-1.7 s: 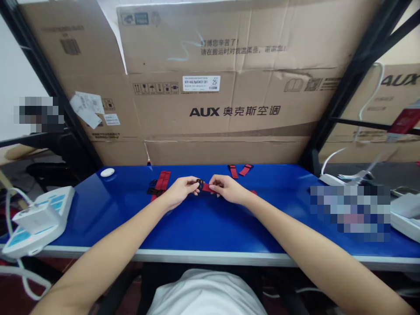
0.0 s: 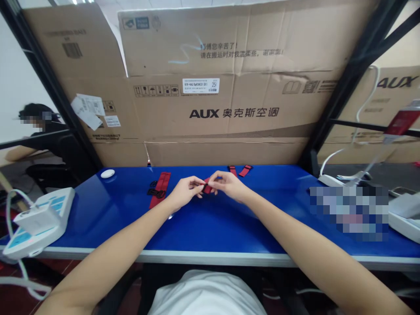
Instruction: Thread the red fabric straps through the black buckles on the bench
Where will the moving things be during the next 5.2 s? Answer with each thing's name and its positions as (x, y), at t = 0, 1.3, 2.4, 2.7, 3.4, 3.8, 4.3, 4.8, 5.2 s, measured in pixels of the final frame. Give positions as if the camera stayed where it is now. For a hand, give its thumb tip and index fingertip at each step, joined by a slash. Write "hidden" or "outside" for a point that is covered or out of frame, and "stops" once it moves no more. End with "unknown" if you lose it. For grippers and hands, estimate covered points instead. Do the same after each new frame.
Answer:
red fabric strap: (207, 186) (202, 180) (200, 179) (201, 180) (200, 179) (207, 182) (202, 184) (204, 184) (201, 179)
black buckle: (205, 186) (203, 181) (202, 180) (203, 180) (202, 180) (202, 180) (210, 184) (207, 180) (201, 176)
left hand: (208, 187)/(206, 185) (205, 178)/(203, 175) (201, 175)/(203, 174) (205, 178)/(206, 176) (205, 178)/(204, 179) (204, 179)/(201, 174) (197, 184)/(196, 181) (201, 195)/(208, 194) (204, 189)/(208, 188)
right hand: (210, 184)/(210, 183) (202, 185)/(207, 190) (204, 182)/(205, 184) (205, 181)/(206, 186) (205, 181)/(209, 183) (203, 187)/(202, 177) (208, 189)/(206, 181) (215, 188)/(212, 182) (210, 191)/(210, 179)

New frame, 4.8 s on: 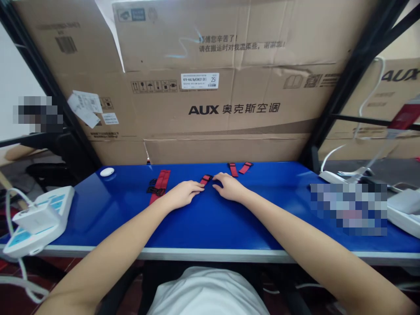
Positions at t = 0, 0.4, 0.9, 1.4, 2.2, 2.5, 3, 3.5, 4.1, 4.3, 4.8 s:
red fabric strap: (204, 182) (201, 177) (201, 180) (201, 180) (201, 180) (200, 181) (241, 168) stops
red fabric strap: (164, 183) (164, 183) (164, 183) (164, 183) (164, 183) (166, 175) (167, 177) (206, 187) (209, 191) (216, 191) (210, 186)
black buckle: (207, 178) (201, 173) (200, 173) (200, 173) (200, 173) (200, 174) (241, 163) stops
black buckle: hidden hidden hidden hidden hidden hidden hidden (172, 185) (174, 182) (179, 184) (199, 183)
left hand: (200, 192)/(208, 192) (204, 187)/(208, 185) (201, 190)/(196, 179) (200, 190)/(195, 179) (200, 190)/(195, 179) (194, 186)/(179, 178) (190, 186)/(175, 177) (203, 191)/(210, 184) (177, 187)/(174, 183) (185, 187)/(183, 183) (201, 188)/(202, 178)
right hand: (215, 185)/(212, 180) (210, 188)/(209, 176) (203, 190)/(208, 176) (203, 190)/(208, 176) (203, 191)/(208, 176) (203, 191)/(202, 178) (228, 177)/(234, 171) (214, 187)/(212, 183) (206, 195)/(204, 187) (205, 195)/(206, 191) (212, 185)/(213, 185)

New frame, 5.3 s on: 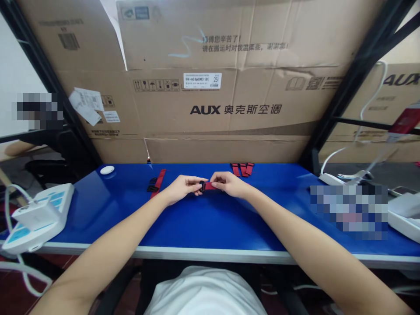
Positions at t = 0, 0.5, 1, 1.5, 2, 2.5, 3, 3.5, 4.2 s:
red fabric strap: (209, 186) (202, 186) (213, 176) (207, 182) (203, 185) (207, 188) (207, 183) (202, 177) (202, 177)
black buckle: (202, 186) (210, 183) (220, 176) hidden hidden hidden hidden (215, 178) hidden
black buckle: (153, 181) (153, 181) (152, 183) (193, 182) (206, 184) (203, 187) (205, 183) (191, 177) (204, 176)
left hand: (204, 186)/(208, 180) (207, 190)/(208, 181) (156, 189)/(155, 185) (194, 181)/(194, 177) (204, 187)/(204, 180) (204, 187)/(206, 183) (206, 184)/(207, 180) (190, 173)/(186, 174) (204, 175)/(200, 172)
right hand: (211, 184)/(212, 186) (205, 188)/(203, 183) (213, 176)/(214, 177) (208, 182)/(210, 184) (206, 183)/(206, 181) (209, 185)/(211, 188) (213, 178)/(211, 176) (218, 175)/(220, 174) (205, 181)/(208, 186)

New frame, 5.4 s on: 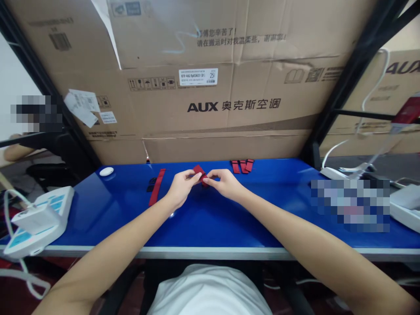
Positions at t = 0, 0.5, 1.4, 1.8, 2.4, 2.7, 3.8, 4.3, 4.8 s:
left hand: (203, 175)/(202, 175) (204, 176)/(204, 175) (201, 174)/(198, 178) (197, 175)/(195, 177) (199, 193)/(206, 184) (204, 193)/(209, 184) (199, 189)/(194, 177) (200, 189)/(194, 177) (187, 181)/(175, 177)
right hand: (204, 179)/(205, 183) (204, 179)/(206, 184) (200, 184)/(201, 176) (202, 184)/(201, 180) (212, 183)/(211, 172) (208, 189)/(207, 176) unknown

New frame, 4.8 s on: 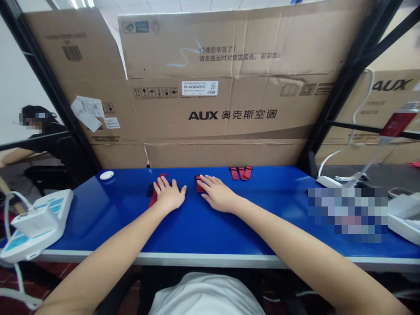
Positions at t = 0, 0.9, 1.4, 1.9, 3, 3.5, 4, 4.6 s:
red fabric strap: (199, 185) (239, 173) stops
red fabric strap: (156, 192) (201, 190) (200, 190) (209, 190) (183, 181) (197, 178) (193, 190) (188, 183)
black buckle: (198, 178) (237, 169) stops
black buckle: (153, 186) (153, 186) (153, 184) (162, 175) (187, 181) (204, 176) hidden hidden
black buckle: (150, 192) (150, 192) (150, 192) (150, 192) hidden (153, 197) (185, 188) (191, 183)
left hand: (187, 186)/(175, 182) (188, 188)/(194, 185) (160, 182)/(152, 181) (171, 178)/(168, 178) (184, 188)/(185, 179) (163, 201)/(160, 194) (190, 186)/(188, 183) (191, 186)/(191, 178)
right hand: (202, 195)/(199, 182) (210, 192)/(212, 189) (193, 196)/(197, 187) (192, 190)/(191, 190) (188, 181)/(189, 182) (198, 177)/(201, 178) (196, 187)/(196, 189) (193, 179)/(193, 176)

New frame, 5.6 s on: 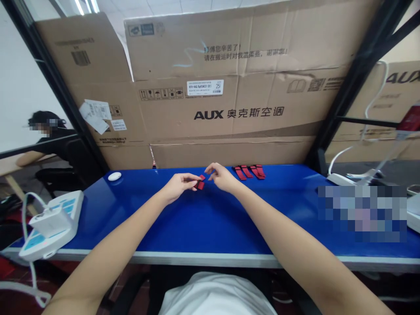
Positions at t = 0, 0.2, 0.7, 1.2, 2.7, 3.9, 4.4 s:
red fabric strap: (199, 183) (203, 187) (194, 181) (193, 177) (192, 171) (197, 178) (196, 182)
black buckle: (198, 184) (203, 186) (184, 178) (191, 174) (195, 173) (195, 176) (204, 181)
left hand: (200, 183)/(201, 179) (200, 188)/(202, 186) (184, 171)/(181, 175) (191, 166)/(187, 169) (195, 170)/(194, 168) (196, 172)/(196, 172) (193, 179)/(190, 178)
right hand: (210, 177)/(205, 174) (213, 186)/(205, 178) (208, 177)/(207, 176) (200, 193)/(194, 182) (197, 176)/(196, 180) (193, 183)/(195, 171) (200, 187)/(198, 181)

